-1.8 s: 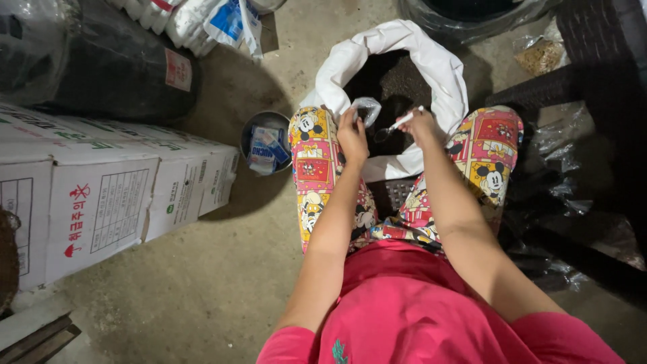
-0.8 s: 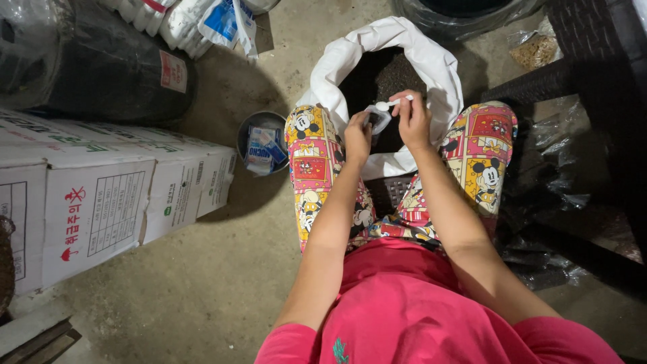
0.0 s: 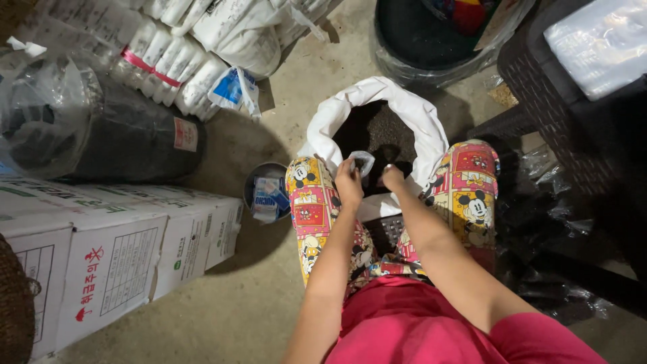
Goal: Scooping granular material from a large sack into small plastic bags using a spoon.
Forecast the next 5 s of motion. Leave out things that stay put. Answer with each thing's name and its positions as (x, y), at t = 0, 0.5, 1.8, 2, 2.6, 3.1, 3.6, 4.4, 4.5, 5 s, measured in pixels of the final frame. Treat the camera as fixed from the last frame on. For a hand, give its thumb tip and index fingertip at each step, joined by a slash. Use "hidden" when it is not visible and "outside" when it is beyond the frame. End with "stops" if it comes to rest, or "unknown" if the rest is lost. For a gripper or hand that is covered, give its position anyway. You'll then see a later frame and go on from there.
white plastic spoon: (387, 170) (385, 169) (372, 164) (375, 164) (394, 153) (390, 179) (390, 171) (391, 150) (390, 146) (395, 140)
left hand: (357, 168)/(355, 156) (354, 168)/(351, 158) (366, 174)/(365, 164) (366, 172)/(364, 163) (363, 173)/(365, 167) (361, 173)/(360, 161) (353, 170)/(351, 159) (358, 168)/(358, 157) (361, 169)/(361, 156) (357, 167)/(355, 154)
right hand: (382, 169)/(384, 174) (395, 154)/(389, 160) (374, 158)/(372, 158) (380, 155)/(375, 156) (401, 143)/(397, 147) (393, 179)/(393, 179) (401, 156)/(394, 163) (410, 136)/(405, 138) (408, 134)/(401, 137) (408, 135)/(398, 136)

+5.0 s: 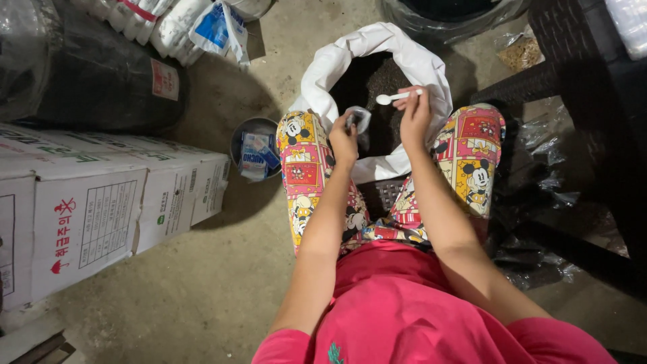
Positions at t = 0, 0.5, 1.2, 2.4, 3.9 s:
white plastic spoon: (398, 96) (388, 129) (383, 125) (397, 96) (381, 127)
small clear plastic bag: (357, 120) (352, 115) (345, 112) (361, 118) (347, 115)
left hand: (355, 126)/(353, 112) (349, 121)/(347, 107) (342, 118)/(339, 103) (359, 125)/(357, 110) (343, 120)/(340, 105)
right hand: (413, 90)/(402, 91) (385, 125)/(386, 132) (401, 108)/(393, 112) (409, 89)/(400, 91) (394, 110)/(385, 114)

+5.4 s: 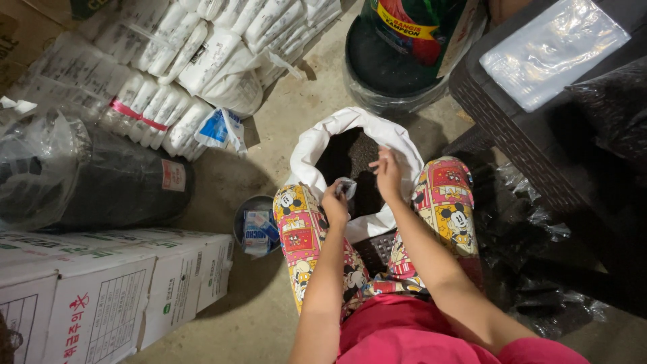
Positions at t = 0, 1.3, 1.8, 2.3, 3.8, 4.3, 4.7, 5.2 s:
white plastic spoon: hidden (365, 206) (365, 191) (363, 180) (365, 208) (362, 201) (361, 187) (354, 187)
small clear plastic bag: (346, 188) (335, 195) (334, 194) (348, 197) (341, 199) (337, 197) (340, 201) (343, 202)
left hand: (342, 191)/(341, 179) (332, 198)/(329, 186) (332, 195)/(330, 184) (344, 202)/(348, 184) (336, 204)/(335, 188) (332, 202)/(330, 188) (334, 206)/(336, 189) (338, 205)/(342, 190)
right hand: (384, 156)/(381, 145) (363, 198)/(363, 202) (377, 172)/(373, 175) (374, 165)/(372, 166) (367, 195)/(365, 204) (376, 185)/(369, 187) (378, 173)/(371, 173) (374, 167)/(368, 170)

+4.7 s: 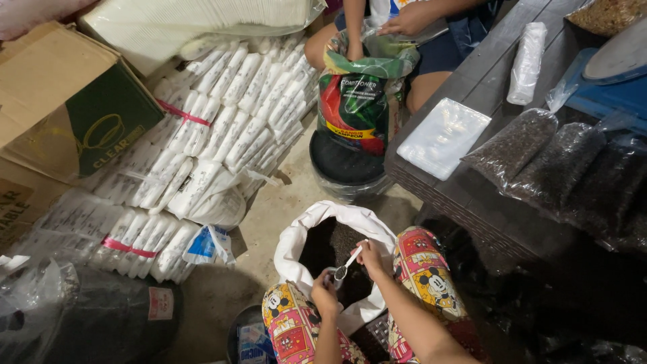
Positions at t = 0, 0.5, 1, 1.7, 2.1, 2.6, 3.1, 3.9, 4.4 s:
white plastic spoon: (351, 260) (342, 261) (351, 270) (361, 279) (354, 269) (345, 265) (350, 267) (358, 272) (349, 261)
right hand: (363, 242)/(356, 244) (356, 238)/(352, 242) (352, 261)/(349, 262) (365, 265)/(361, 270) (362, 249)/(355, 254) (357, 239)/(354, 247) (354, 251)/(352, 249) (365, 252)/(359, 253) (359, 245)/(354, 246)

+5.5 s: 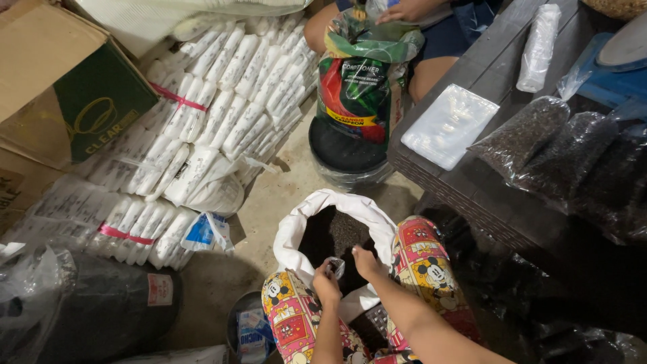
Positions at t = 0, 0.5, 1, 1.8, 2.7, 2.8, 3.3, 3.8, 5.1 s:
white plastic spoon: hidden hidden (357, 259) (350, 250) (372, 254) (370, 252) (361, 240) (344, 232) (352, 247)
small clear plastic bag: (335, 268) (335, 267) (329, 264) (340, 264) (337, 256) (336, 248) (323, 239) (335, 243) (337, 246)
left hand: (329, 273)/(330, 256) (329, 273)/(328, 257) (327, 266)/(323, 253) (337, 266)/(336, 252) (334, 259)/(332, 247) (332, 253)/(330, 243) (321, 243)/(316, 230) (335, 248)/(331, 233) (335, 253)/(331, 241)
right hand: (354, 250)/(355, 253) (362, 265)/(364, 270) (364, 238)/(358, 244) (364, 228)/(361, 230) (371, 261)/(373, 261) (373, 264)/(376, 257) (371, 219)/(365, 223) (351, 218)/(349, 221) (350, 229)/(347, 233)

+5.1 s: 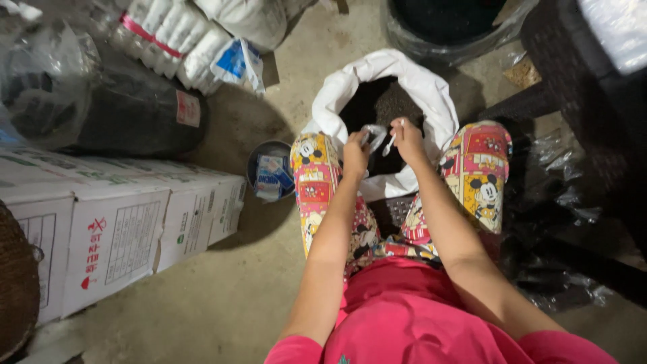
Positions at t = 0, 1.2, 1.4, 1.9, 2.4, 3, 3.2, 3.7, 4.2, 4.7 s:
white plastic spoon: (390, 143) (390, 146) (390, 141) (393, 135) (401, 130) (399, 140) (398, 143) (397, 149) (392, 137) (397, 127)
right hand: (397, 122)/(391, 126) (405, 130)/(397, 136) (409, 123)/(400, 127) (413, 115)/(405, 122) (416, 117)/(409, 118) (395, 147)/(396, 154) (394, 159)/(397, 164) (410, 130)/(402, 136) (414, 116)/(407, 121) (411, 118)/(404, 118)

